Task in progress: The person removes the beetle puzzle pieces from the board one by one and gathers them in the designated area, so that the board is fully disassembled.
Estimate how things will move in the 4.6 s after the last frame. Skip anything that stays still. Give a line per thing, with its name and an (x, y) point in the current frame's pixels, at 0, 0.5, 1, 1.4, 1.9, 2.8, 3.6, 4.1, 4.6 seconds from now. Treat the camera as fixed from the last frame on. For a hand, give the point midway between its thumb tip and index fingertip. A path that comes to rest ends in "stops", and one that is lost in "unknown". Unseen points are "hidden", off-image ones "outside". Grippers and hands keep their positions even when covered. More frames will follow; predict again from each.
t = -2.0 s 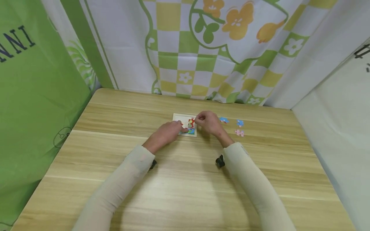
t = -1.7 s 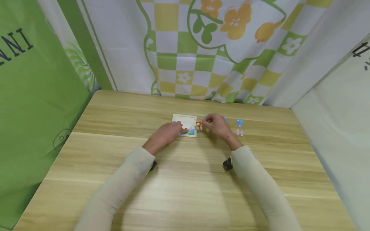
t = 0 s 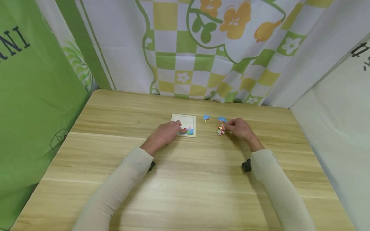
right hand: (227, 127) (228, 128) (227, 128) (216, 125) (196, 123) (185, 124) (185, 124) (189, 122) (204, 125)

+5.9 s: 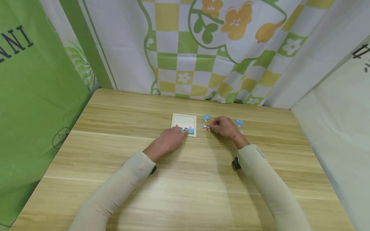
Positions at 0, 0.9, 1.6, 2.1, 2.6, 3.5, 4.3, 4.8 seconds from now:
blue and green corner puzzle piece: (191, 131) (191, 131) (191, 131) (191, 131) (191, 130) (210, 134) (239, 144) (239, 143)
right hand: (213, 127) (199, 131) (195, 132) (195, 133) (196, 130) (216, 133) (244, 142) (244, 140)

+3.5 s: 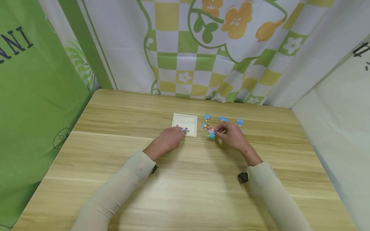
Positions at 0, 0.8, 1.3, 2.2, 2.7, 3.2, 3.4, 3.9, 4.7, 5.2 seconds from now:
blue and green corner puzzle piece: (211, 134) (240, 143) stops
right hand: (217, 133) (244, 141) (245, 140) (228, 134) (200, 132) (190, 131) stops

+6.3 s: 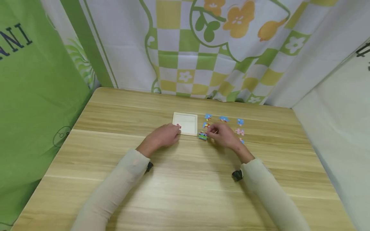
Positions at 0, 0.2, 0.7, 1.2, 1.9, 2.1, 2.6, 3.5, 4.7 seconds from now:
green and blue edge puzzle piece: (203, 136) (210, 137) (221, 140) stops
right hand: (209, 134) (217, 136) (227, 138) (227, 139) (225, 137) (219, 134) (192, 128) (185, 129) (184, 126)

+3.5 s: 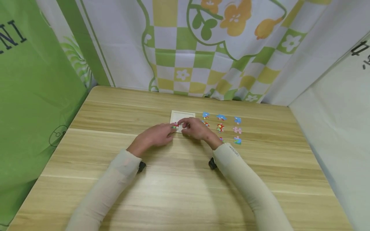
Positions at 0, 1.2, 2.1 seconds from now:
pink, green and blue corner puzzle piece: (175, 127) (175, 126) (201, 134)
right hand: (183, 128) (182, 124) (207, 133)

